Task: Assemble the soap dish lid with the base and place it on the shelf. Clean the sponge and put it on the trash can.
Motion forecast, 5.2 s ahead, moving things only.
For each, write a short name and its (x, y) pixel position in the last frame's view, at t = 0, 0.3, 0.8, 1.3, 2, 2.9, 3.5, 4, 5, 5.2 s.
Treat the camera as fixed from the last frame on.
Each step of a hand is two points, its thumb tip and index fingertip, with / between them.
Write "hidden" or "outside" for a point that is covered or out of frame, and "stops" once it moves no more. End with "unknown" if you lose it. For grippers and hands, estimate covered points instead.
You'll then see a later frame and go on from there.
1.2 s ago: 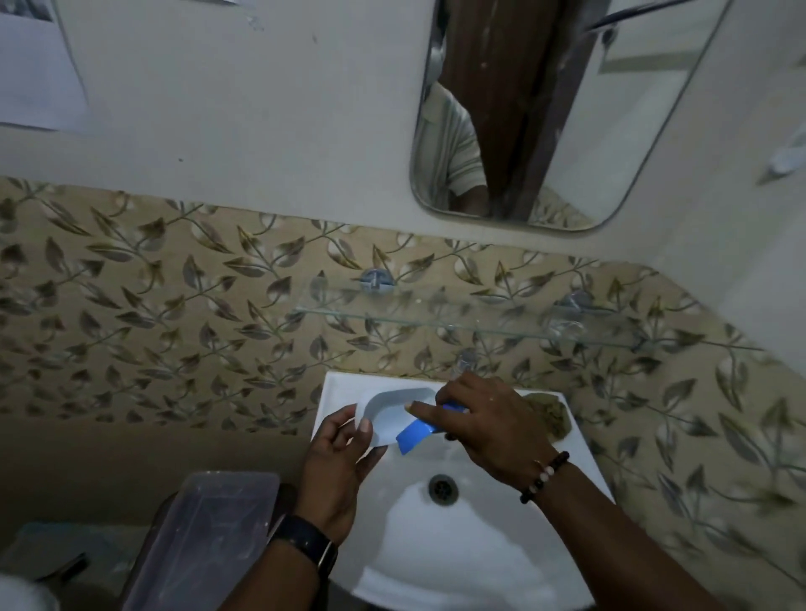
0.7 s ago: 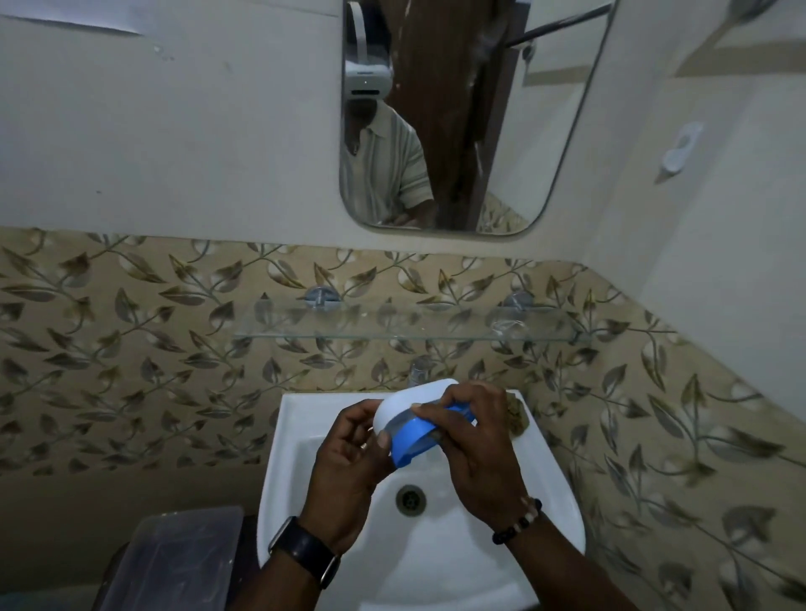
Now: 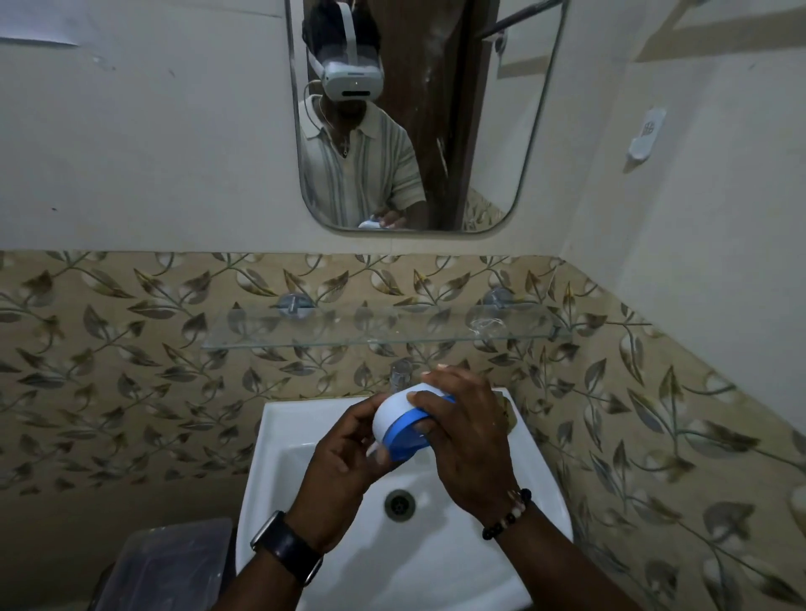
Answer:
white soap dish lid with gold pattern: (402, 406) (388, 418) (399, 411) (404, 393) (387, 372) (392, 362) (403, 295) (406, 305) stops
blue soap dish base: (412, 428) (399, 438) (414, 432) (406, 418) (384, 402) (392, 389) (402, 317) stops
left hand: (396, 438)/(388, 397) (415, 445)/(396, 394) (387, 429)/(388, 390) (397, 416)/(363, 358) (368, 390)/(339, 336) (377, 380)/(354, 339) (394, 313)/(378, 277) (401, 321)/(387, 285) (473, 413)/(468, 403) (478, 414)/(476, 413)
right hand: (426, 411)/(417, 389) (413, 421)/(412, 384) (440, 417)/(426, 377) (428, 402)/(428, 381) (405, 418)/(417, 357) (414, 390)/(420, 337) (413, 316)/(420, 278) (418, 323)/(422, 286) (506, 403)/(509, 389) (505, 393)/(506, 392)

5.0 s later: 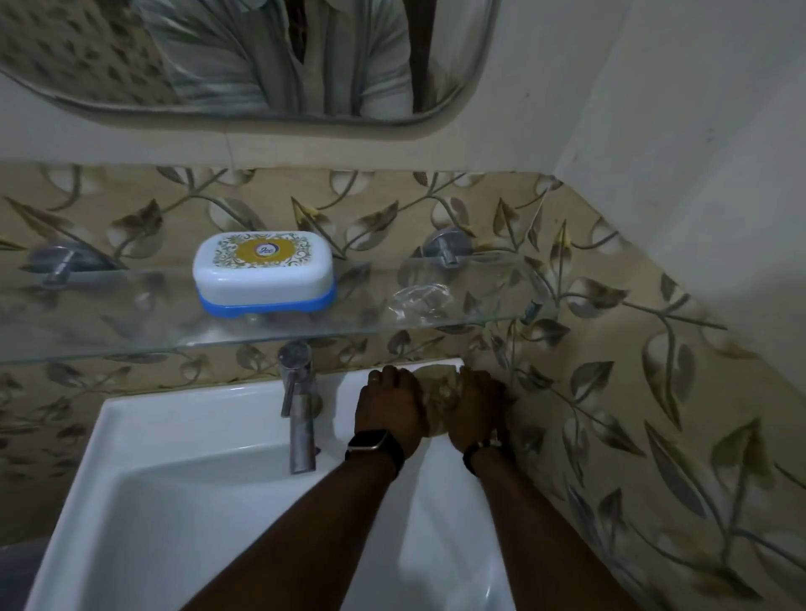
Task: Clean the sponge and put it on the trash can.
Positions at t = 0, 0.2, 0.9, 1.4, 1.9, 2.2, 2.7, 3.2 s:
worn olive-brown sponge: (438, 394) (439, 392) (450, 403) outside hidden outside outside outside
left hand: (411, 404)/(407, 386) (419, 402)/(417, 399) (424, 394)/(435, 393) outside unknown
right hand: (457, 388)/(464, 365) (458, 374)/(460, 367) (474, 388)/(476, 372) outside unknown

